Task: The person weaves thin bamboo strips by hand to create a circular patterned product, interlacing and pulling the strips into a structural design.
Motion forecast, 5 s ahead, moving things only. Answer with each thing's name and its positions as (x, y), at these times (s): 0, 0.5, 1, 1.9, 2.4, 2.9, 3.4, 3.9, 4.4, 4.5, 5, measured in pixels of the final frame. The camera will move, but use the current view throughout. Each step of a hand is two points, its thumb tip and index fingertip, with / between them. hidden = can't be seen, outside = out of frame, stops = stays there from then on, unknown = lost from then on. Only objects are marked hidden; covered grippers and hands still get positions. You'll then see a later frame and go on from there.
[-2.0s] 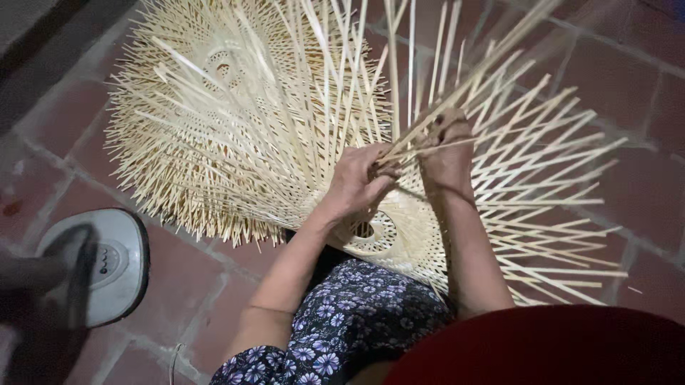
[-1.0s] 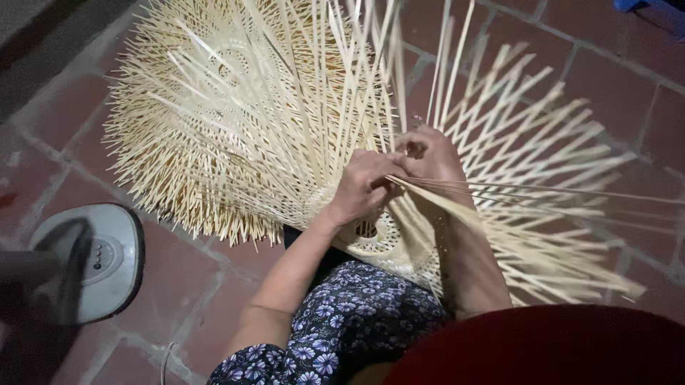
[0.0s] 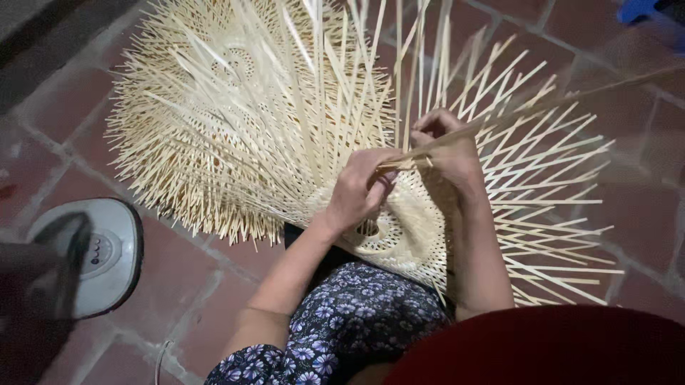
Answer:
left hand: (392, 171)/(397, 153) (386, 156)/(376, 148) (400, 176)/(393, 154) (392, 172)/(394, 157) (389, 170)/(392, 165) (403, 174)/(403, 172) (401, 173)/(404, 172) (389, 168)/(396, 159) (390, 168)/(391, 165) (398, 171)/(399, 168) (389, 159)/(386, 157)
right hand: (409, 139)/(414, 134) (416, 132)/(417, 125) (410, 146)/(408, 146) (439, 133)/(433, 125) (416, 143)/(418, 138) (405, 149)/(411, 139) (396, 159)/(401, 149) (421, 138)/(426, 121) (415, 140)/(415, 129) (401, 149)/(399, 134) (428, 152)/(419, 140)

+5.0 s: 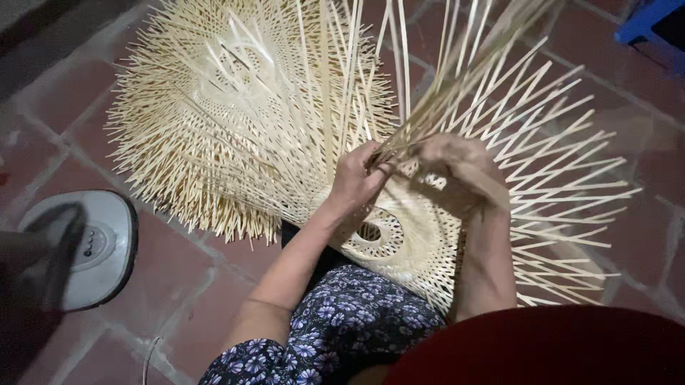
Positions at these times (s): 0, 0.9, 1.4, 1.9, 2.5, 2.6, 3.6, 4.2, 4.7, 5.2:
left hand: (389, 163)/(386, 160) (395, 168)/(382, 150) (401, 169)/(392, 155) (407, 176)/(402, 171) (400, 174)/(399, 164) (397, 175)/(395, 166) (400, 174)/(397, 164) (398, 172)/(392, 167) (383, 162)/(381, 156) (360, 147)/(346, 135)
right hand: (428, 156)/(419, 145) (438, 135)/(430, 130) (431, 135)/(436, 128) (410, 137)/(414, 137) (425, 127)/(426, 112) (422, 134)/(419, 127) (411, 132)/(416, 113) (394, 149)/(397, 138) (425, 153)/(418, 143) (427, 126)/(420, 127)

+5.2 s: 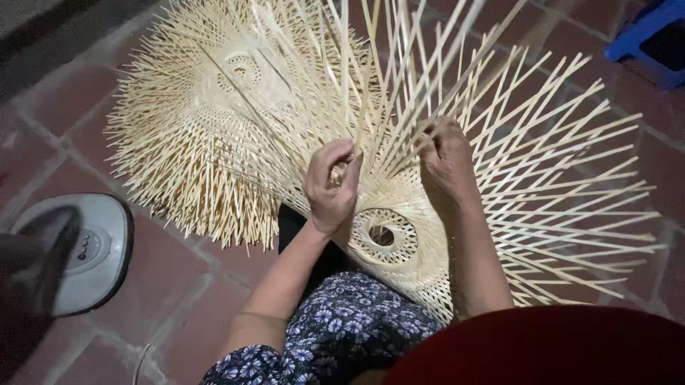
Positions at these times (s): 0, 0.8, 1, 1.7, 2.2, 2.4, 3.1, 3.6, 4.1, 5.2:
circular woven bamboo piece with long loose strips: (405, 222) (473, 48) (445, 149) (397, 216) (395, 220) (395, 220) stops
right hand: (426, 137)/(419, 138) (637, 8)/outside (543, 95)/(544, 89) (448, 143)/(447, 135) (448, 143)/(452, 133) (446, 147)/(447, 148) (410, 163)/(416, 154) (436, 139)/(448, 124) (414, 160)/(416, 146) (406, 156)/(405, 147)

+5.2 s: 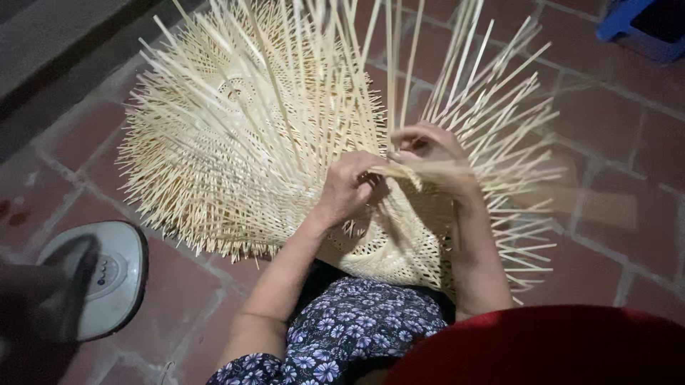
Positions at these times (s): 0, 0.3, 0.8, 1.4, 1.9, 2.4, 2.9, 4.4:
left hand: (389, 176)/(389, 169) (378, 164)/(383, 163) (374, 178)/(384, 169) (377, 169)/(381, 163) (386, 165)/(381, 150) (377, 165)/(370, 143) (383, 168)/(383, 156) (386, 170)/(384, 166)
right hand: (396, 158)/(394, 148) (410, 166)/(403, 161) (401, 133)/(403, 117) (411, 166)/(404, 159) (402, 140)/(409, 115) (417, 129)/(413, 123) (422, 141)/(426, 135) (398, 158)/(393, 142)

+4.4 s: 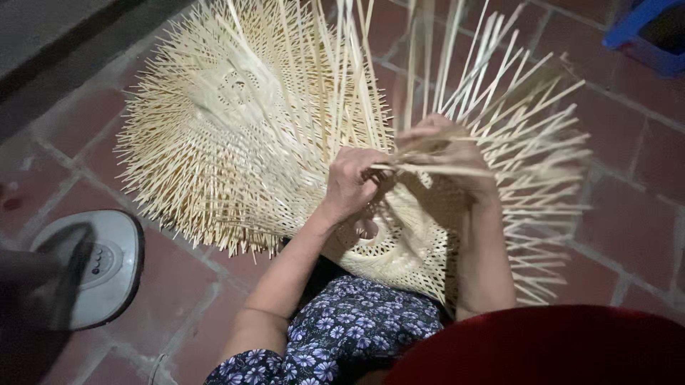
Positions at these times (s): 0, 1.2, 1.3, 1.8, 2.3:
left hand: (392, 169)/(390, 165) (401, 180)/(394, 175) (398, 178)/(392, 174) (397, 175)/(392, 170) (386, 170)/(389, 159)
right hand: (405, 157)/(401, 141) (408, 136)/(415, 137) (410, 138)/(414, 142) (391, 153)/(396, 147) (410, 136)/(412, 114)

